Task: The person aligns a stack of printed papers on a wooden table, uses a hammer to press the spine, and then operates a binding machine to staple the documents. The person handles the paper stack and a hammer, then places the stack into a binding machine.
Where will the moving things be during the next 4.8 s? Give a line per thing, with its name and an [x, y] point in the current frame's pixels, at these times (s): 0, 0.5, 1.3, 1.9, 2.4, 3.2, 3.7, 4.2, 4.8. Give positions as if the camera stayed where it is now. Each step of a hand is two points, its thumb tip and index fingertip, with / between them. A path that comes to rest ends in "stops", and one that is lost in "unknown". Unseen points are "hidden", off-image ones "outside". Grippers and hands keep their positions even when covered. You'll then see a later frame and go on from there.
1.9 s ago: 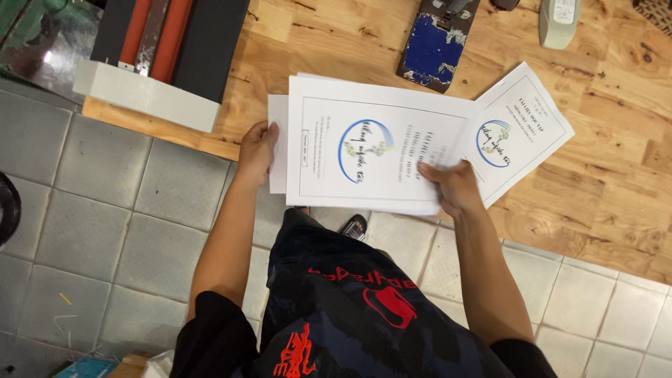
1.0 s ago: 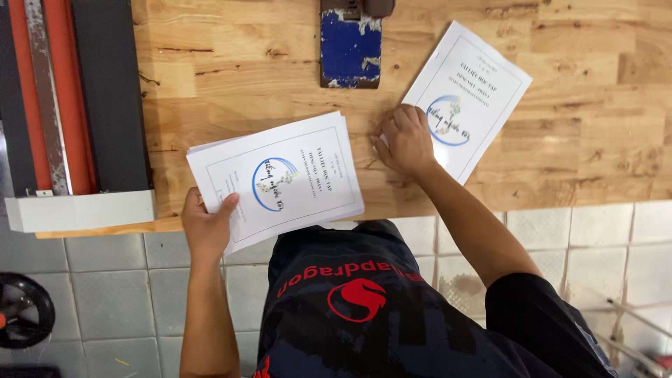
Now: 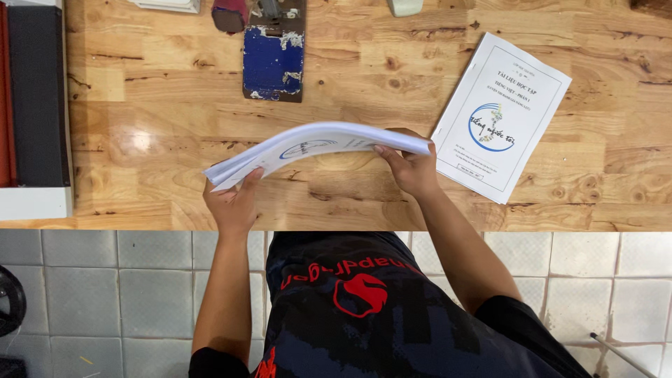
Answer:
thick stack of printed papers: [315, 145] [308, 141] [320, 123] [321, 127] [329, 131] [321, 127] [323, 126] [323, 129] [317, 124]
left hand: [261, 170]/[244, 158] [264, 157]/[251, 144] [269, 149]/[257, 138] [265, 152]/[244, 136] [272, 148]/[267, 142] [276, 144]/[259, 130] [277, 145]/[265, 132] [275, 147]/[269, 137] [270, 154]/[242, 135]
right hand: [377, 147]/[379, 137] [362, 141]/[371, 127] [362, 137]/[371, 119] [353, 138]/[363, 119] [361, 142]/[388, 83] [304, 168]/[265, 111] [318, 164]/[280, 108] [424, 164]/[405, 90] [366, 119]/[380, 103]

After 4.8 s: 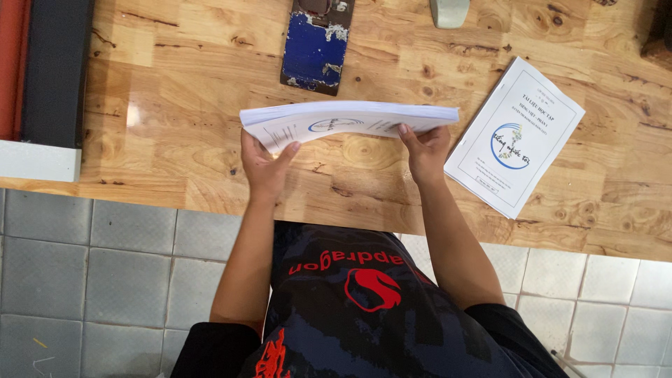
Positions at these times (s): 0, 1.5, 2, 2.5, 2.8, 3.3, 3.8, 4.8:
thick stack of printed papers: [350, 119] [355, 120] [355, 117] [362, 118] [355, 114] [391, 83] [388, 111] [378, 115]
left hand: [297, 141]/[272, 119] [298, 138]/[281, 119] [303, 139]/[288, 123] [305, 132]/[294, 124] [308, 128]/[296, 117] [320, 134]/[312, 88] [338, 126]/[332, 111] [346, 137]/[279, 74]
right hand: [400, 120]/[415, 106] [423, 123]/[456, 94] [403, 126]/[410, 108] [422, 118]/[481, 66] [359, 119]/[352, 79] [413, 108]/[420, 89] [397, 134]/[404, 127] [391, 138]/[394, 130]

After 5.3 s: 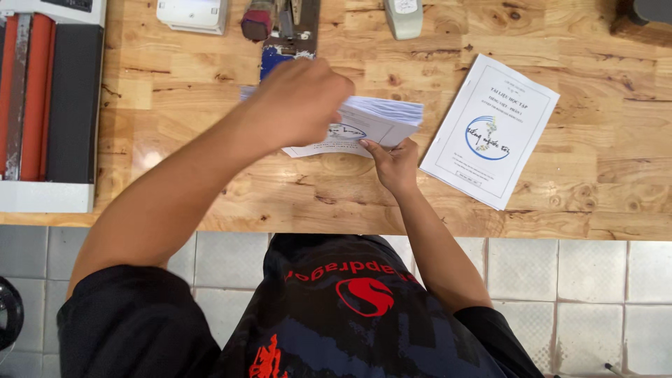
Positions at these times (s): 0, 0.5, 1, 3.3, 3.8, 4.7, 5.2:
thick stack of printed papers: [352, 122] [338, 156] [326, 163] [559, 154] [548, 155] [411, 196] [358, 208]
clear plastic cover sheet: hidden hidden hidden hidden hidden [234, 123] [288, 200]
left hand: [338, 118]/[341, 101] [274, 159]/[269, 147] [278, 174]/[271, 167] unknown
right hand: [363, 137]/[367, 131] [393, 169]/[399, 153] [366, 175]/[374, 168] [588, 172]/[603, 163] [577, 177]/[593, 165] [460, 219]/[465, 202] [393, 231]/[398, 219]

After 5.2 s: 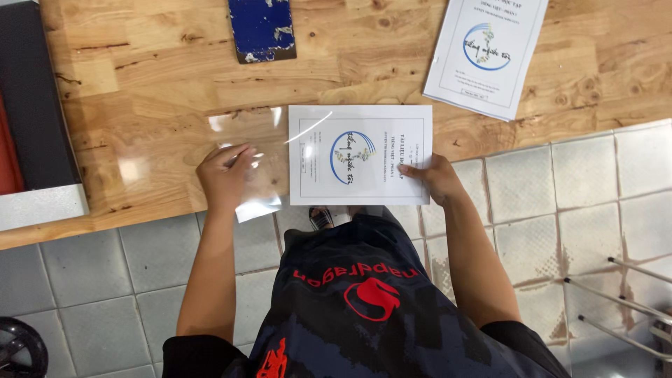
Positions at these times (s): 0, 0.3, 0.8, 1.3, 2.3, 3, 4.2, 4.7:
thick stack of printed papers: [360, 154] [359, 155] [428, 121] [293, 135] [315, 147] [308, 92] [321, 95] [321, 90]
clear plastic cover sheet: [289, 160] [341, 156] [221, 169] [284, 140] hidden hidden hidden hidden
left hand: [251, 150]/[248, 143] [287, 150]/[278, 141] [175, 170]/[125, 150] [186, 139]/[209, 140] [229, 179]/[219, 164] [259, 132]/[228, 126] [273, 120]/[262, 108] [273, 112]/[261, 101]
right hand: [400, 168]/[402, 156] [399, 166]/[403, 154] [480, 144]/[489, 129] [338, 131]/[339, 118] [358, 130]/[374, 82] [363, 97]/[365, 89] [378, 88]/[429, 42] [379, 84]/[412, 35]

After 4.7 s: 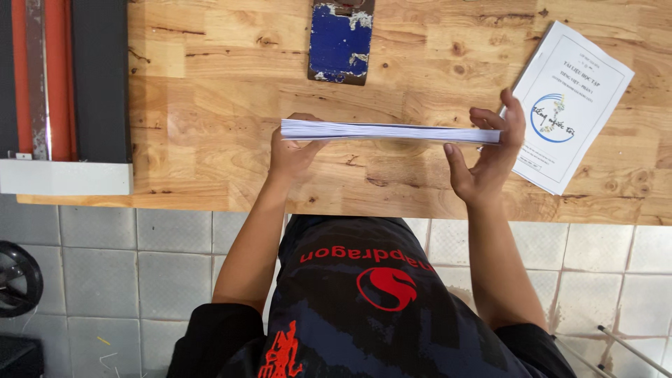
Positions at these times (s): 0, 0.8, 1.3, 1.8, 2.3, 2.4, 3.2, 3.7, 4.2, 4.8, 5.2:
thick stack of printed papers: [388, 131] [361, 136] [352, 145] [350, 141] [348, 139] [348, 140] [333, 136] [333, 134] [331, 133] [322, 159] [324, 152]
left hand: [331, 135]/[322, 122] [317, 152]/[305, 132] [313, 152]/[296, 134] [314, 150]/[296, 128] [311, 149]/[297, 132] [312, 150]/[297, 132] [303, 149]/[286, 127] [302, 148]/[286, 126] [298, 147]/[283, 125] [295, 155]/[281, 135] [292, 152]/[282, 133]
right hand: [450, 143]/[503, 112] [430, 149]/[466, 132] [423, 156]/[454, 133] [428, 152]/[455, 131] [423, 153]/[447, 127] [424, 154]/[451, 128] [425, 152]/[448, 131] [426, 151]/[448, 129] [425, 153]/[442, 131] [412, 181]/[438, 160] [413, 177]/[440, 155]

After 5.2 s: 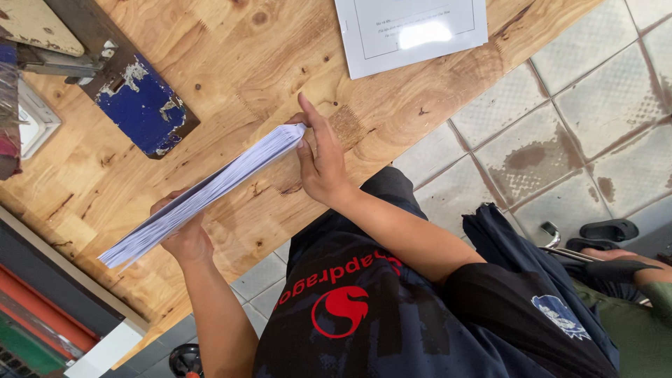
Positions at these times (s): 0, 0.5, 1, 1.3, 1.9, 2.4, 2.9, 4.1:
thick stack of printed papers: [204, 194] [202, 183] [204, 174] [204, 169] [205, 164] [209, 160] [214, 135] [204, 130]
left hand: [201, 204]/[175, 199] [203, 199]/[173, 195] [205, 193]/[175, 187] [205, 189]/[179, 182] [206, 185]/[178, 178] [206, 182]/[176, 175] [196, 170]/[167, 165] [191, 169]/[178, 162]
right hand: [302, 139]/[296, 102] [298, 132]/[292, 101] [298, 126]/[294, 92] [297, 121]/[293, 87] [296, 119]/[302, 79] [296, 115]/[301, 76] [286, 97]/[280, 53] [217, 150]/[164, 122]

